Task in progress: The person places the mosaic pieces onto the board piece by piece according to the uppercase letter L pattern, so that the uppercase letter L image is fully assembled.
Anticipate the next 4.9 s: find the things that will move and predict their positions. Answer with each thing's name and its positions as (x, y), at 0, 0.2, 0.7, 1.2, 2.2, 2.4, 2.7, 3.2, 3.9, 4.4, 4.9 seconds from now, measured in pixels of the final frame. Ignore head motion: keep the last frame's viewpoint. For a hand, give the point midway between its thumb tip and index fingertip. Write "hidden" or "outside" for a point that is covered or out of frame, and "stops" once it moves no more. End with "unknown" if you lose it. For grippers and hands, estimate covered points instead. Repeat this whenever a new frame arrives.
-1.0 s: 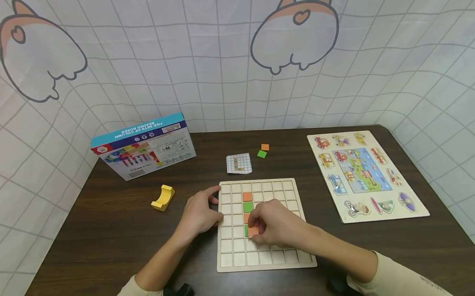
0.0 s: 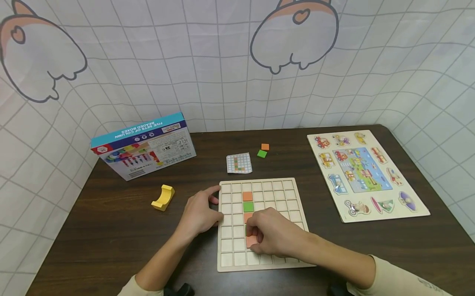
right hand: (251, 239) (250, 239) (250, 239) (250, 240) (251, 235) (252, 230) (255, 216) (262, 195) (267, 173) (266, 162) (264, 157)

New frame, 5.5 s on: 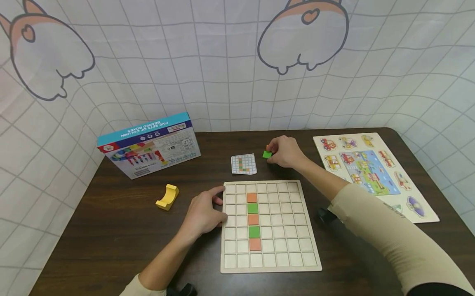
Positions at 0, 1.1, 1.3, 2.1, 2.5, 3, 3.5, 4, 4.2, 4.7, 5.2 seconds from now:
green square mosaic tile: (266, 155) (267, 155) (267, 155) (268, 157) (269, 158) (268, 161) (268, 164) (267, 169) (267, 170) (268, 176) (268, 180)
right hand: (267, 156) (264, 156) (264, 156) (265, 158) (266, 159) (265, 162) (265, 165) (265, 170) (265, 171) (267, 177) (266, 181)

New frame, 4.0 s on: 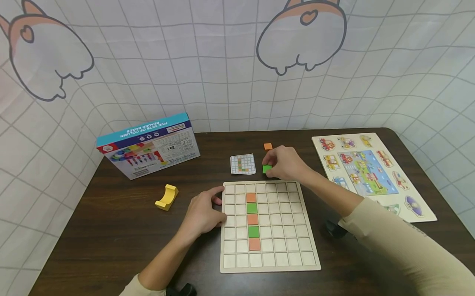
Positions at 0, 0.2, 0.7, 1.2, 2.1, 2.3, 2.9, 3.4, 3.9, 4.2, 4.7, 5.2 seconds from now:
green square mosaic tile: (266, 169) (266, 170) (267, 176) (267, 179) (267, 187) (267, 189) (267, 200) (267, 210) (267, 222) (266, 227) (267, 237) (267, 242)
right hand: (264, 170) (264, 171) (266, 177) (265, 181) (265, 187) (265, 189) (267, 201) (266, 210) (265, 221) (265, 227) (266, 235) (266, 240)

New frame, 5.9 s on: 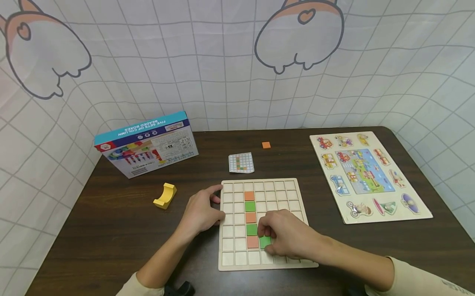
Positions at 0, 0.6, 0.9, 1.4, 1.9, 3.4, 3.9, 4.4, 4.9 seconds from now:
right hand: (263, 239) (259, 239) (258, 239) (258, 240) (260, 225) (269, 148) (267, 145) (264, 145) (263, 146)

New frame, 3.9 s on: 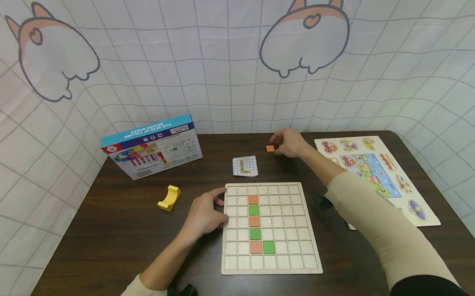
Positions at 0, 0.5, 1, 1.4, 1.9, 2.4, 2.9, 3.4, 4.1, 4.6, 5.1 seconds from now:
orange square mosaic tile: (270, 148) (270, 148) (270, 148) (270, 148) (273, 148) (272, 152) (274, 156) (276, 164) (278, 183) (279, 191) (281, 199)
right hand: (271, 148) (268, 148) (267, 149) (268, 150) (270, 150) (270, 153) (271, 157) (274, 165) (276, 182) (276, 191) (278, 199)

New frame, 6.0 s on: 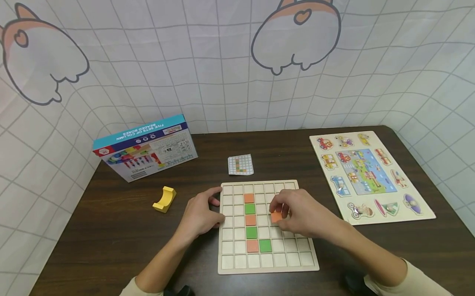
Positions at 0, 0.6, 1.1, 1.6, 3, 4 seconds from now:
orange square mosaic tile: (276, 216) (276, 224) (278, 233) (278, 239) hidden (279, 245)
right hand: (273, 216) (273, 224) (275, 232) (277, 237) unknown

